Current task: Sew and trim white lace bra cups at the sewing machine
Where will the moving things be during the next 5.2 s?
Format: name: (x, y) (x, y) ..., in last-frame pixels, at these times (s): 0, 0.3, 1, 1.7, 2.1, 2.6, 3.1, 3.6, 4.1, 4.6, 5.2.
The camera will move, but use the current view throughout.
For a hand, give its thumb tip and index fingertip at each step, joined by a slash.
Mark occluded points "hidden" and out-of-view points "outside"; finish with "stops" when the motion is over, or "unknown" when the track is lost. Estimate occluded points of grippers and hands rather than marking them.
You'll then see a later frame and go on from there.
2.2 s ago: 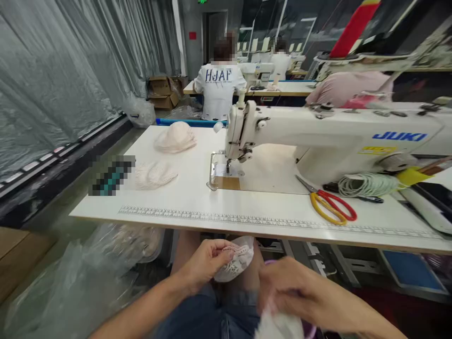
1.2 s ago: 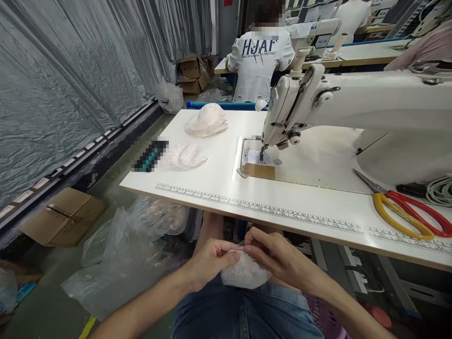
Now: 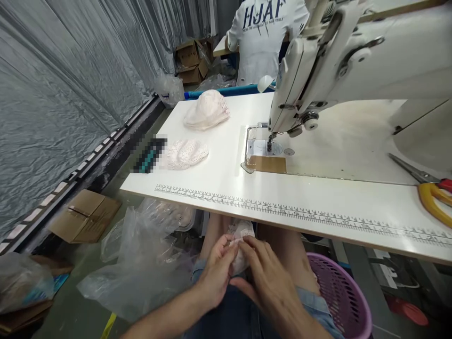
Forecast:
white lace bra cup: (241, 243) (241, 240) (252, 264) (256, 271) (250, 277) (263, 279) (256, 280) (249, 283) (249, 282) (249, 281) (252, 284)
white lace bra cup: (240, 248) (242, 242) (255, 268) (256, 273) (250, 279) (263, 281) (256, 282) (249, 284) (249, 283) (249, 283) (252, 286)
left hand: (238, 242)/(240, 238) (236, 249)/(253, 236) (247, 259)/(246, 233) (253, 289)/(248, 285) (239, 276)/(244, 278) (248, 289)/(249, 287) (247, 275)/(248, 281) (245, 270)/(243, 274) (237, 282)/(239, 279) (235, 293)/(240, 284) (239, 298)/(251, 285)
right hand: (240, 269)/(239, 245) (249, 256)/(250, 239) (257, 250)/(250, 245) (267, 266)/(266, 273) (261, 278)/(267, 280) (269, 274)/(270, 272) (273, 281)/(273, 283) (264, 277)/(268, 283) (259, 271)/(265, 282) stops

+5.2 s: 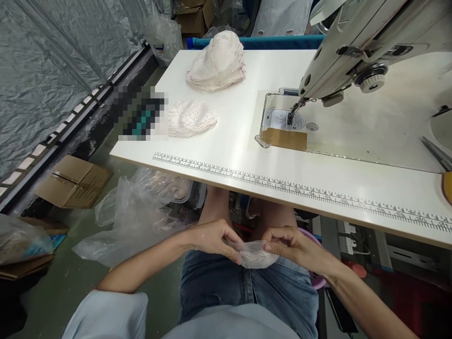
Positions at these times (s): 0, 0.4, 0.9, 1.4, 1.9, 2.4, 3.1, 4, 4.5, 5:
white lace bra cup: (256, 254) (253, 258) (253, 256) (250, 259) (250, 262) (250, 259) (250, 254) (244, 252) stops
white lace bra cup: (256, 256) (253, 260) (253, 258) (250, 261) (250, 264) (250, 261) (250, 256) (244, 254) stops
left hand: (243, 266)/(253, 255) (245, 262)/(247, 258) (250, 269)/(251, 263) (244, 264)/(247, 259) (240, 269)/(246, 263) (245, 265)/(248, 261) (247, 261)/(252, 256) (235, 259)/(236, 256) (230, 261)/(233, 255) (241, 265)/(243, 258)
right hand: (263, 245)/(266, 255) (266, 269)/(263, 261) (257, 259)/(259, 259) (261, 266)/(268, 265) (264, 266)/(265, 271) (260, 266)/(259, 264) (259, 256)/(259, 257) (254, 254)/(254, 255) (252, 254)/(254, 257) (248, 256)/(248, 258)

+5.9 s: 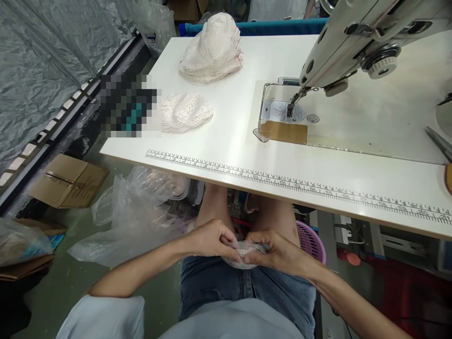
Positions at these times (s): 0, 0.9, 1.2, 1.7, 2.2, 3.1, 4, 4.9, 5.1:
left hand: (244, 264)/(240, 258) (242, 262)/(239, 259) (245, 263)/(240, 261) (249, 265)/(229, 259) (245, 263)/(238, 260) (243, 259)/(238, 257) (244, 257)/(239, 255) (234, 258)/(242, 254) (232, 261)/(237, 254)
right hand: (244, 260)/(248, 260) (249, 259)/(250, 261) (246, 258)/(246, 259) (245, 243)/(251, 255) (246, 255)/(246, 255) (251, 258)/(256, 247) (246, 248)/(252, 247) (241, 259)/(244, 249) (242, 255)/(244, 256)

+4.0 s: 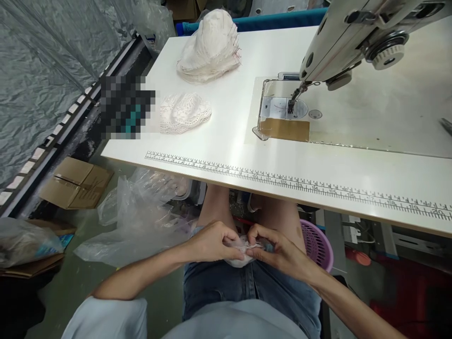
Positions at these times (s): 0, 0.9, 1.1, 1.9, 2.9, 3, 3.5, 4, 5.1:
white lace bra cup: (240, 252) (243, 253) (241, 255) (249, 257) (247, 255) (247, 255) (246, 253) (244, 254) (243, 251)
white lace bra cup: (240, 254) (246, 255) (244, 257) (250, 258) (247, 256) (247, 256) (245, 255) (243, 255) (242, 252)
left hand: (245, 258)/(240, 255) (235, 259)/(243, 255) (233, 261)/(238, 255) (249, 268)/(243, 264) (246, 268)/(239, 260) (248, 270)/(241, 260) (245, 261)/(239, 259) (243, 258)/(235, 258) (248, 257)/(237, 257)
right hand: (247, 249)/(253, 247) (241, 260)/(244, 250) (242, 256)/(245, 256) (249, 261)/(250, 264) (249, 260)/(250, 261) (249, 261)/(249, 262) (251, 262)/(253, 262) (251, 260)/(255, 263) (257, 253)/(256, 240)

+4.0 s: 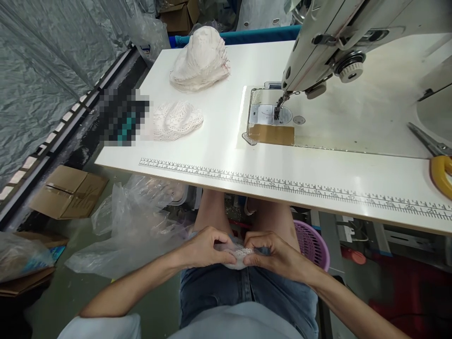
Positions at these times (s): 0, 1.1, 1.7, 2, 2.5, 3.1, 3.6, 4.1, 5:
white lace bra cup: (238, 256) (236, 254) (236, 253) (237, 251) (236, 250) (257, 218) (285, 247) (281, 248) (263, 249)
white lace bra cup: (238, 258) (238, 256) (236, 255) (234, 253) (231, 251) (217, 194) (176, 125) stops
left hand: (237, 261)/(229, 261) (241, 260)/(232, 260) (242, 257)/(238, 259) (241, 253)/(238, 257) (242, 252)/(233, 252) (216, 159)/(207, 175) (282, 210)/(281, 181) (282, 242)/(270, 237) (279, 249)/(258, 242)
right hand: (244, 262)/(248, 265) (250, 255)/(250, 242) (248, 249)/(252, 246) (245, 255)/(248, 247) (247, 250)/(243, 251) (276, 213)/(271, 225) (277, 219)/(274, 226) (300, 223)/(298, 236) (294, 229)/(295, 242)

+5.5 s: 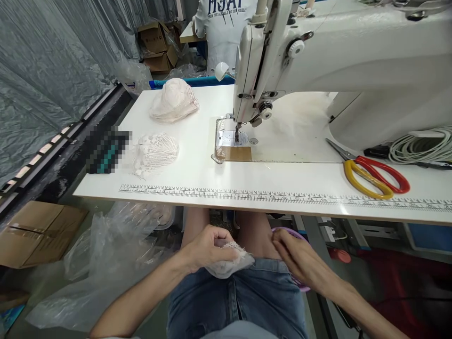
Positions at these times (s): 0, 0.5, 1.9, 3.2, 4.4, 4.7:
white lace bra cup: (232, 262) (244, 253) (247, 248) (248, 260) (245, 266) (243, 258)
left hand: (245, 256)/(234, 255) (259, 254)/(251, 256) (254, 247)/(250, 248) (256, 258)/(253, 262) (244, 269)/(241, 263) (240, 266)/(238, 259)
right hand: (277, 243)/(277, 251) (260, 258)/(252, 258) (258, 253)/(258, 250) (258, 251)/(254, 256) (248, 253)/(254, 261) (246, 249)/(252, 259)

